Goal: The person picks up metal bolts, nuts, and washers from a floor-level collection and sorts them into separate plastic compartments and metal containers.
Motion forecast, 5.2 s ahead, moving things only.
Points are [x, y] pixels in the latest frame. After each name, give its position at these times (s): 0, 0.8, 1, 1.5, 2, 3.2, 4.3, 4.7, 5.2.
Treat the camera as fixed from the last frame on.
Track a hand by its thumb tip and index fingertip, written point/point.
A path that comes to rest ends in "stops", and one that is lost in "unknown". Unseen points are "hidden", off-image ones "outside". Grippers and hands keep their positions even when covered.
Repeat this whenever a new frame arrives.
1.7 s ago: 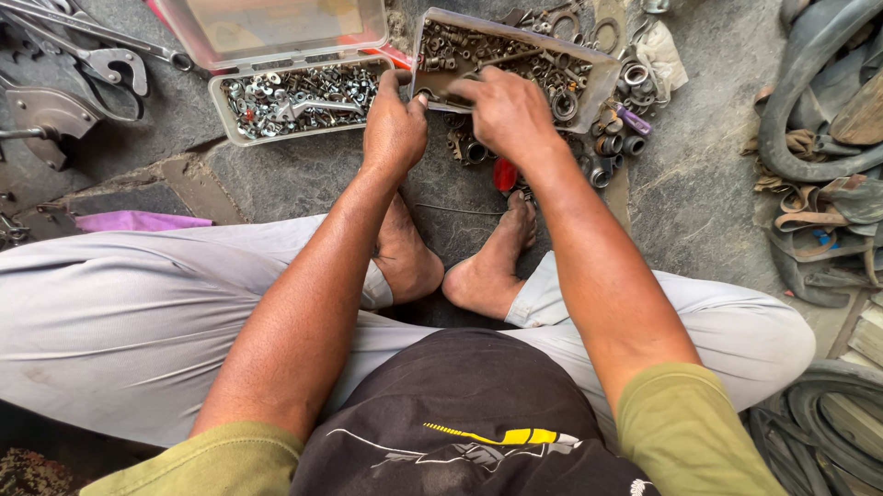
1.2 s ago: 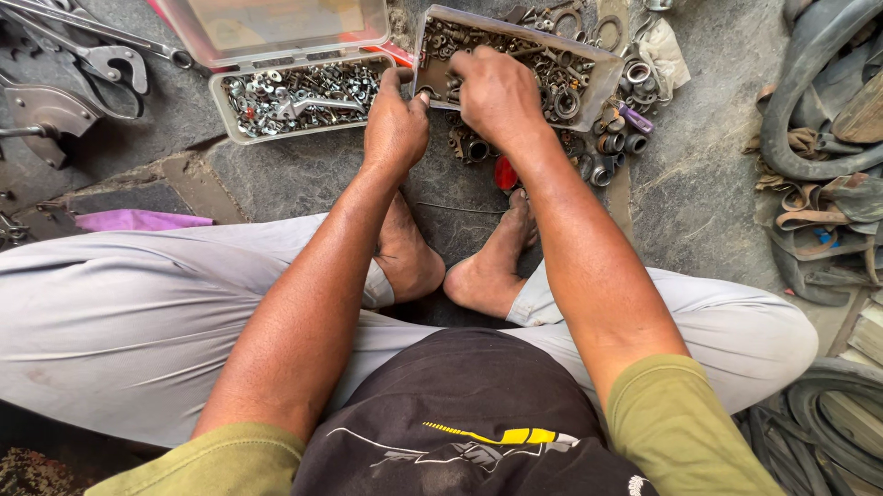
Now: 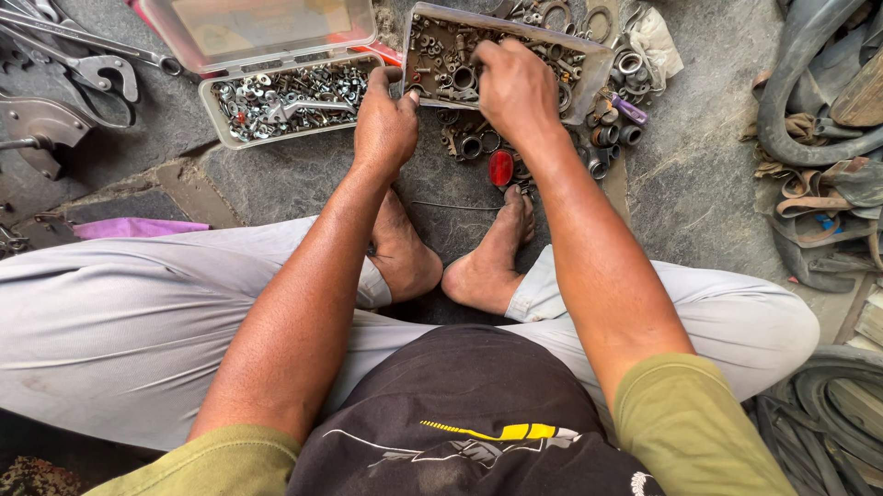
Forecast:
right hand: [497, 68]/[485, 58] [478, 91]/[463, 71] [478, 82]/[471, 68] [460, 69]/[434, 29] [488, 91]/[475, 72] [469, 99]/[455, 76] [529, 96]/[537, 68] [493, 128]/[496, 99] [463, 105]/[462, 73]

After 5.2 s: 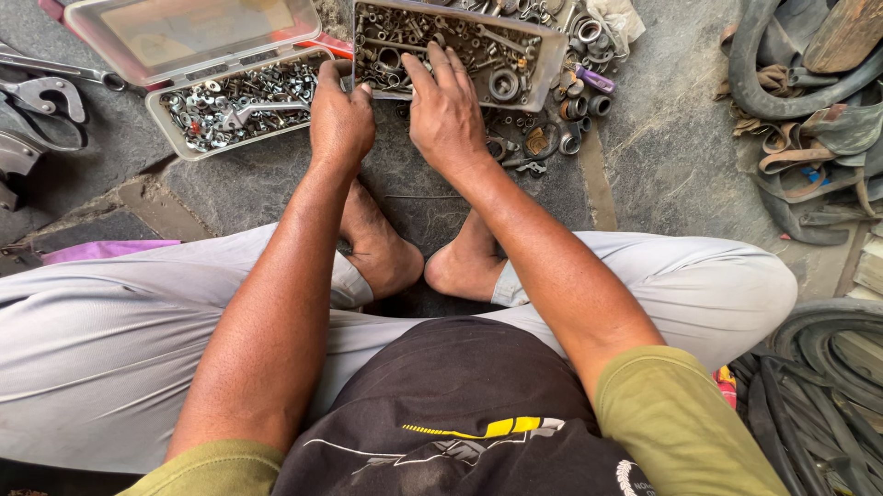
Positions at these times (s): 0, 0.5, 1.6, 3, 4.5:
right hand: [418, 88]/[413, 56] [458, 101]/[449, 90] [499, 86]/[475, 48] [545, 94]/[538, 70] [490, 127]/[480, 83]

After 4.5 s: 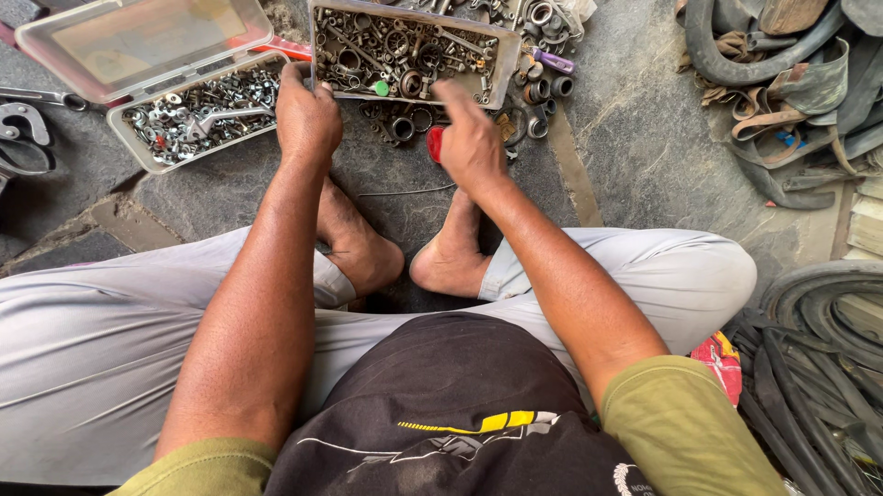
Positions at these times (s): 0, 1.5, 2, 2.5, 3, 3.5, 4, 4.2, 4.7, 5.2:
clear plastic tray of dark nuts and bolts: [413, 54] [415, 51] [419, 49] [416, 70] [412, 75] [413, 77] [407, 71] stops
handful of small bolts: hidden hidden hidden hidden hidden hidden hidden hidden [357, 142] [359, 118]
left hand: [323, 85]/[313, 73] [325, 82]/[312, 66] [326, 83]/[314, 71] [323, 86]/[315, 72] [321, 85]/[311, 70] [322, 82]/[313, 65] [338, 105]/[332, 113] [398, 152]/[399, 154] [347, 91]/[358, 79] [322, 75]/[367, 84]
right hand: [461, 121]/[447, 79] [472, 85]/[470, 57] [452, 87]/[449, 42] [420, 112]/[407, 101] [459, 89]/[468, 88] [504, 66]/[507, 63] [310, 76]/[298, 66] [277, 61]/[252, 36] [515, 83]/[514, 71] [473, 92]/[475, 95]

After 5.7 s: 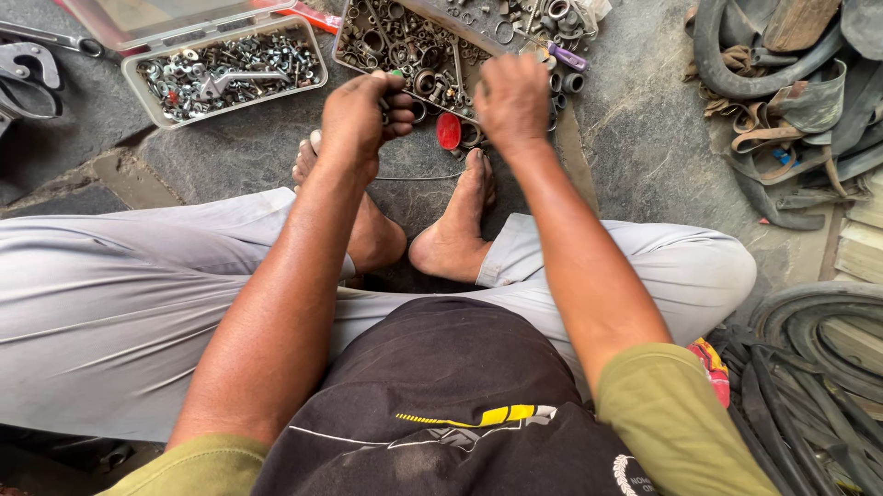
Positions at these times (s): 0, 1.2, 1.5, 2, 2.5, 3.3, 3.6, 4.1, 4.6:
left hand: [379, 75]/[399, 84] [414, 126]/[425, 129] [410, 121]/[422, 124] [410, 118]/[423, 119] [408, 120]/[417, 111] [393, 91]/[417, 105] [397, 103]/[410, 100] [388, 99]/[399, 107] [373, 83]/[384, 85]
right hand: [485, 81]/[492, 84] [490, 99]/[493, 100] [490, 99]/[488, 97] [490, 95]/[484, 95] [462, 89]/[458, 78] [447, 98]/[443, 85] [474, 84]/[469, 76] [462, 99]/[463, 89] [449, 64]/[439, 48]

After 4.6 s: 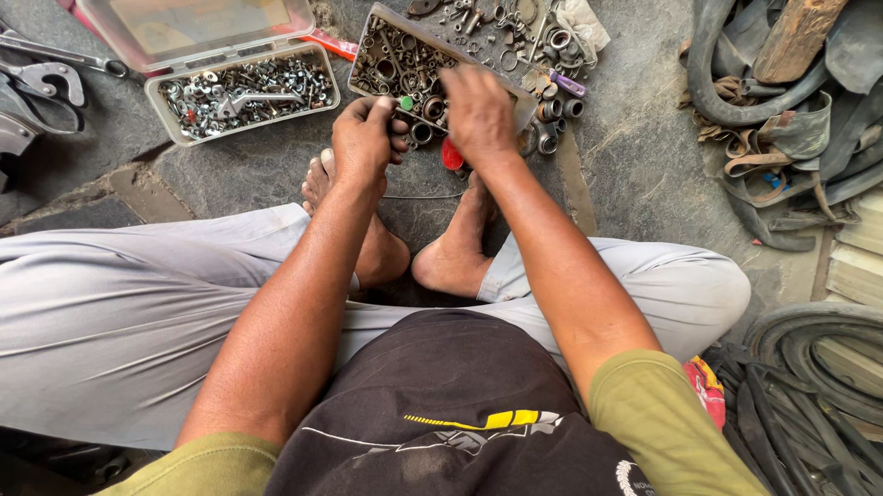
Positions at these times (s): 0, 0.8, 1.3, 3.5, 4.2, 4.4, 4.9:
left hand: [385, 104]/[395, 105] [373, 116]/[385, 103] [368, 117]/[383, 103] [399, 94]/[409, 99] [361, 46]/[375, 40] [366, 53]/[382, 41] [390, 40]/[399, 52]
right hand: [457, 88]/[448, 72] [449, 124]/[419, 106] [473, 120]/[464, 107] [475, 124]/[482, 108] [417, 65]/[378, 40] [425, 72]/[403, 53] [450, 69]/[438, 61]

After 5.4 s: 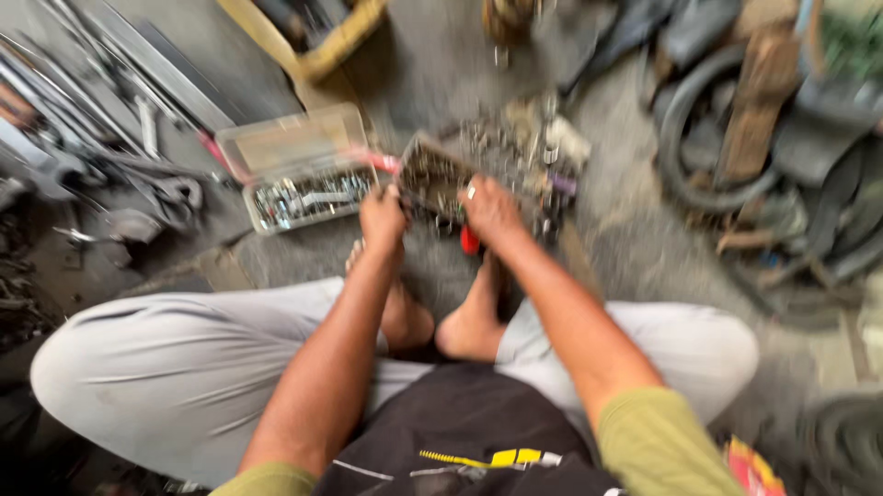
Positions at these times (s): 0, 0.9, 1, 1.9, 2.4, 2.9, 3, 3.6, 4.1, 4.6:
left hand: [395, 189]/[403, 193] [401, 212]/[415, 215] [402, 212]/[415, 215] [401, 222]/[411, 215] [401, 223]/[411, 216] [395, 225]/[402, 212] [394, 224]/[400, 211] stops
right hand: [465, 196]/[477, 186] [476, 232]/[457, 219] [478, 227]/[462, 220] [453, 234]/[453, 225] [467, 225]/[468, 222] [433, 226]/[427, 217] [443, 221]/[442, 214] [457, 208]/[445, 204] [445, 214]/[434, 209] [438, 212]/[434, 208]

